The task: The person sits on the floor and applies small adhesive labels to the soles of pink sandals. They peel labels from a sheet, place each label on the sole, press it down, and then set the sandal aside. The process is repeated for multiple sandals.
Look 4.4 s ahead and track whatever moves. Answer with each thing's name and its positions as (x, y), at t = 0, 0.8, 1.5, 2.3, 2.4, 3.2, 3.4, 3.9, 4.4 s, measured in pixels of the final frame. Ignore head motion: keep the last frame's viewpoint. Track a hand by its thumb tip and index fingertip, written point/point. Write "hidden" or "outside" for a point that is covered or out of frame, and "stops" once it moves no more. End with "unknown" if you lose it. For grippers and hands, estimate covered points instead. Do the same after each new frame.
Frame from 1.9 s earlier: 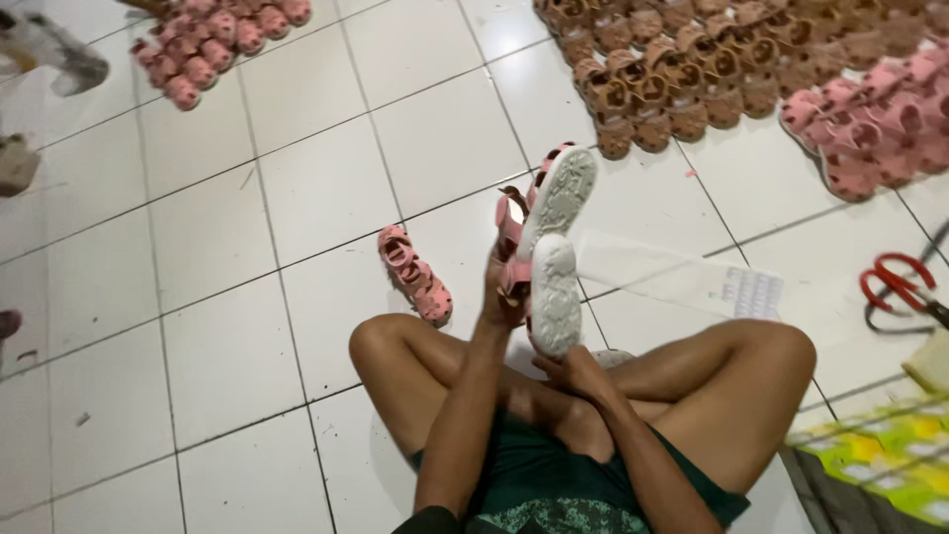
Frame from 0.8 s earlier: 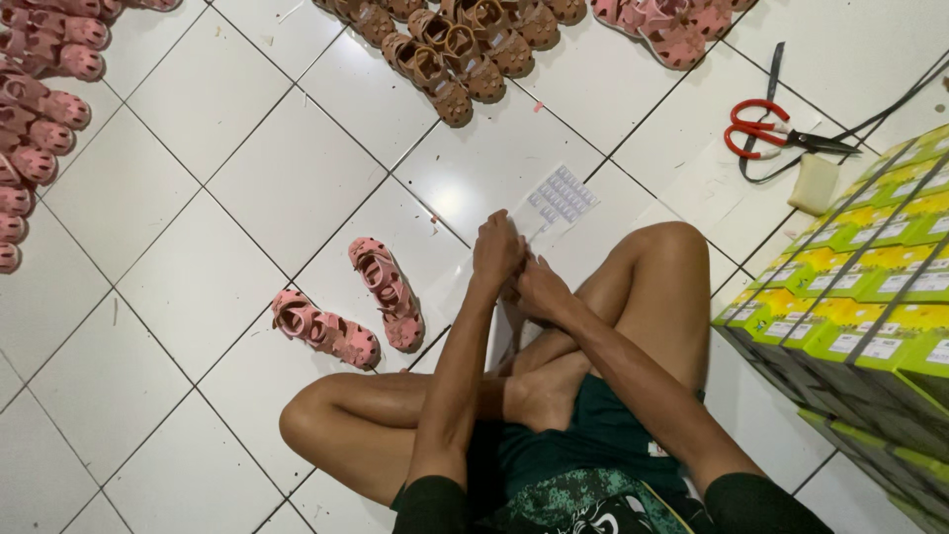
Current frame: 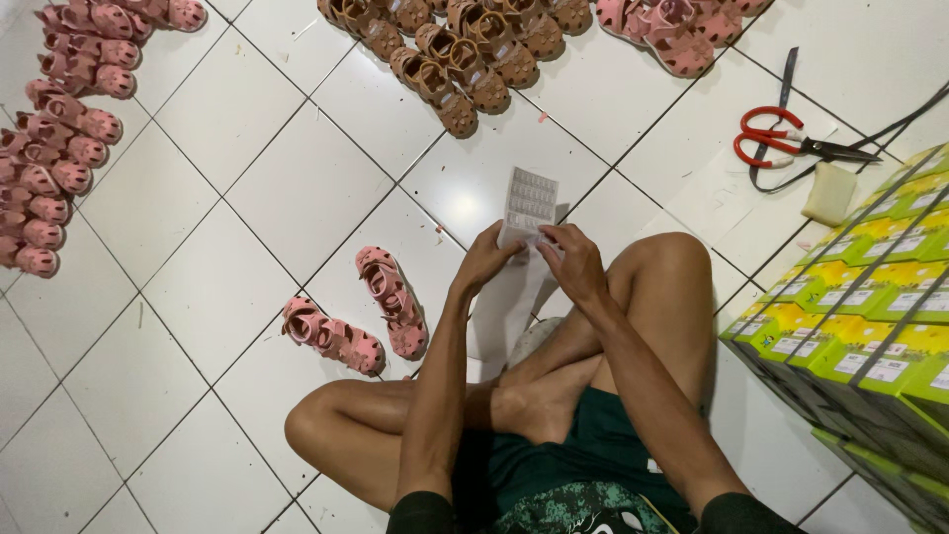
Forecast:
sheet of adhesive labels: (519, 245) (517, 246) (502, 263) (502, 278) (501, 277) (505, 271) (505, 275) (509, 273) (514, 278)
left hand: (524, 244)/(524, 229) (525, 243)/(524, 227) (530, 239)/(526, 234) (512, 234)/(516, 245) (512, 232)/(515, 246) (513, 232)/(513, 240) (520, 239)/(509, 219) (507, 244)/(505, 225) (518, 247)/(495, 196)
right hand: (539, 245)/(543, 228) (535, 245)/(539, 235) (532, 239)/(537, 210) (528, 251)/(543, 224) (528, 249)/(543, 222) (536, 249)/(563, 212) stops

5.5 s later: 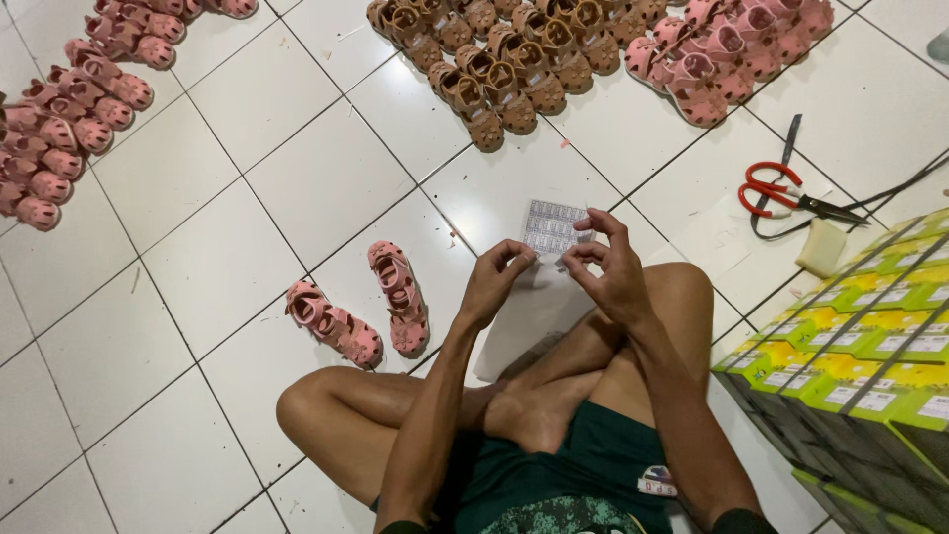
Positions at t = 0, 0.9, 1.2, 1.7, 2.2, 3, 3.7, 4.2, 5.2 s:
sheet of adhesive labels: (549, 267) (557, 268) (561, 263) (567, 261) (576, 253) (602, 276) (587, 275) (576, 279) (589, 271)
small adhesive label: (578, 224) (576, 227) (584, 217) (623, 208) (635, 209) hidden hidden hidden hidden
left hand: (530, 256)/(533, 258) (559, 276)/(535, 256) (560, 271)/(535, 249) (564, 273)/(538, 249) (567, 269)/(531, 248) (576, 292)/(547, 312) (563, 280)/(535, 282) (559, 278)/(528, 271) (564, 283)/(543, 275)
right hand: (567, 261)/(593, 212) (568, 271)/(580, 227) (565, 269)/(586, 231) (592, 256)/(623, 211) (591, 257)/(635, 214) (608, 278)/(655, 241) (596, 276)/(643, 234) (588, 277)/(630, 234) (581, 264)/(616, 226)

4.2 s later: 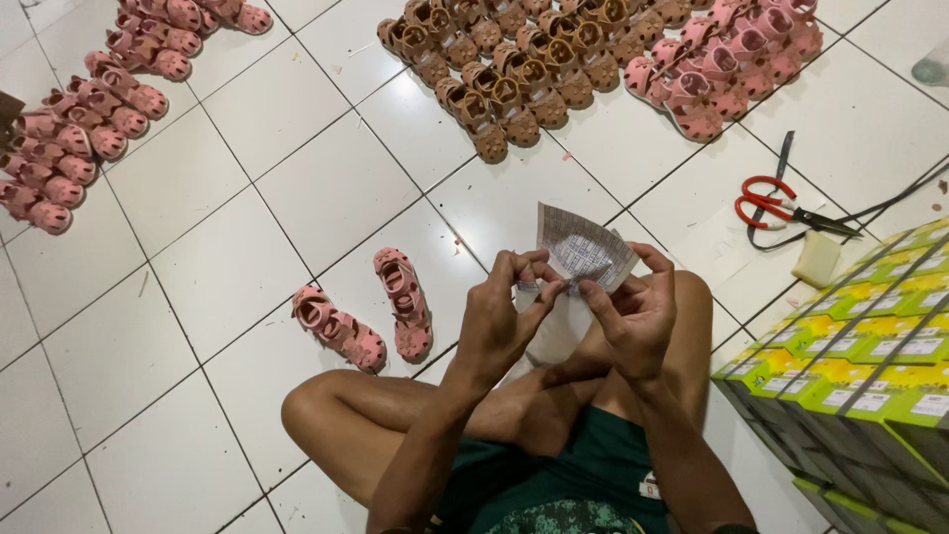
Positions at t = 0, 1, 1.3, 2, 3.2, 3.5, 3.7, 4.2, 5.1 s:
pink sandal with white sole: (412, 328) (412, 328) (412, 328) (412, 328) (408, 316) (419, 312) (400, 328) (422, 307) (455, 347)
sheet of adhesive labels: (578, 273) (592, 264) (563, 247) (377, 351) stops
small adhesive label: hidden hidden hidden (542, 216) (502, 260) (490, 260) (485, 261) (486, 259) (523, 238)
small adhesive label: hidden hidden (525, 257) (504, 287) (489, 297) (496, 302) (492, 299) (459, 287) (485, 254)
left hand: (560, 285)/(531, 277) (565, 289)/(545, 281) (544, 287)/(523, 256) (497, 298)/(503, 287) (434, 311)/(381, 298) (443, 325)/(406, 315) (427, 327)/(382, 318) (401, 305)/(418, 288) (470, 326)/(418, 314)
right hand: (589, 285)/(628, 244) (582, 272)/(615, 236) (576, 245)/(601, 224) (540, 271)/(549, 227) (507, 299)/(512, 266) (513, 294)/(503, 262) (514, 298)/(498, 263) (475, 320)/(495, 266) (495, 323)/(532, 246)

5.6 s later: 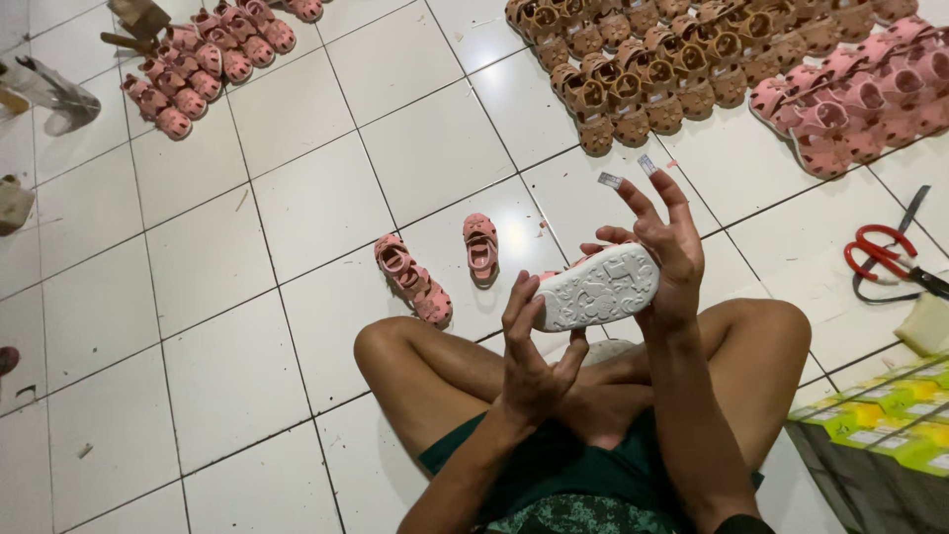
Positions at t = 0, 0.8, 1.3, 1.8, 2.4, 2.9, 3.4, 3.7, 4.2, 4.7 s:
pink sandal with white sole: (596, 288) (584, 293) (564, 269) stops
small adhesive label: (647, 163) (623, 204) (624, 233) (605, 242) stops
small adhesive label: (609, 179) (592, 228) (596, 269) (573, 272) (571, 271) hidden hidden hidden hidden hidden
left hand: (581, 330)/(541, 299) (551, 295)/(589, 282) (572, 307)/(564, 269) (567, 288)/(565, 261) (560, 286)/(568, 269) (559, 288)/(568, 267) (558, 286)/(569, 269) (559, 286)/(570, 270) (556, 286)/(568, 272) (559, 278)/(566, 269)
right hand: (649, 226)/(653, 174) (625, 272)/(636, 217) (618, 282)/(635, 240) (595, 272)/(615, 247) stops

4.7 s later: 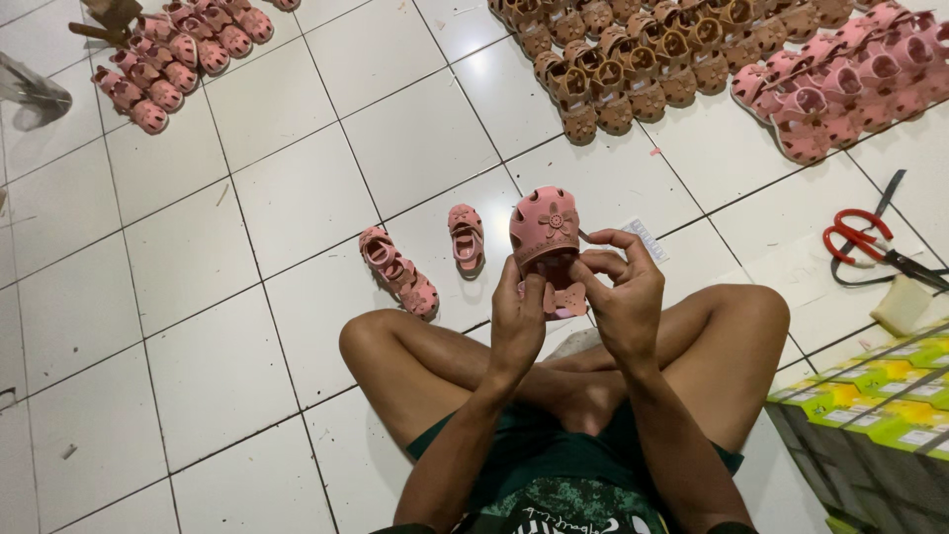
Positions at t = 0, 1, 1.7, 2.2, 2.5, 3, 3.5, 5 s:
pink sandal with white sole: (549, 251) (548, 238) (536, 234) (553, 246) (554, 205) stops
pink sandal with white sole: (467, 240) (467, 240) (467, 240) (467, 240) (467, 240) (483, 240) (537, 272) (553, 257)
small adhesive label: (584, 234) (599, 225) (586, 218) (622, 260) (604, 283) (589, 287) (561, 274) hidden
left hand: (540, 266)/(547, 257) (537, 261)/(549, 249) (510, 242)/(548, 237) (528, 245)/(557, 241) (509, 221)/(497, 216) (491, 245)/(476, 255) (528, 280)/(546, 271) (548, 282)/(549, 259)
right hand: (573, 264)/(590, 239) (592, 251)/(612, 232) (585, 253)/(595, 226) (612, 283)/(624, 264) (615, 287)/(611, 285) (597, 289)/(595, 288) (579, 285)/(573, 275) (570, 267)/(566, 261)

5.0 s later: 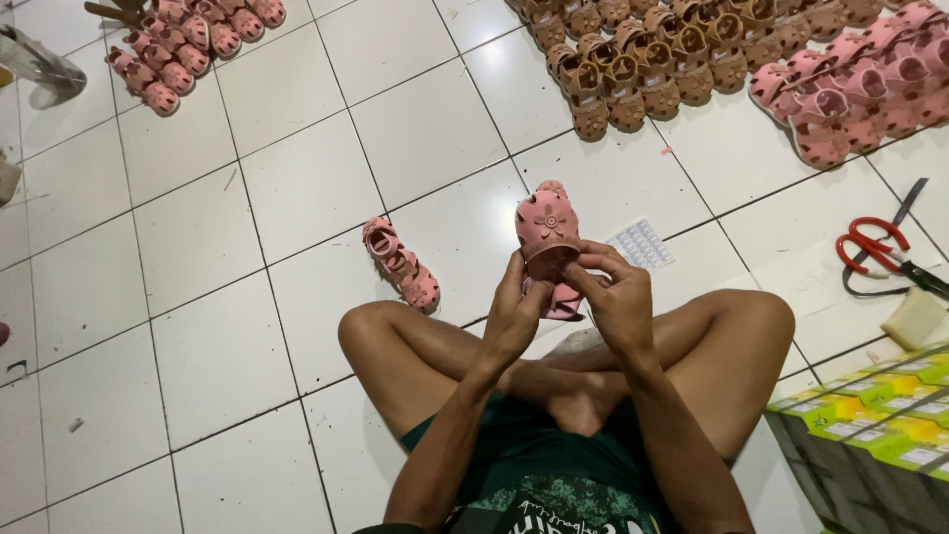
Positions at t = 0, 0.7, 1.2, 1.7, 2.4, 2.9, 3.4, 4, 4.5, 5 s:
left hand: (546, 280)/(549, 257) (544, 280)/(551, 255) (545, 280)/(552, 255) (546, 280)/(552, 256) (546, 279)/(553, 256) (546, 277)/(552, 255) (544, 270)/(552, 256) (543, 261)/(551, 252) (550, 268)/(554, 247) (554, 271)/(555, 250)

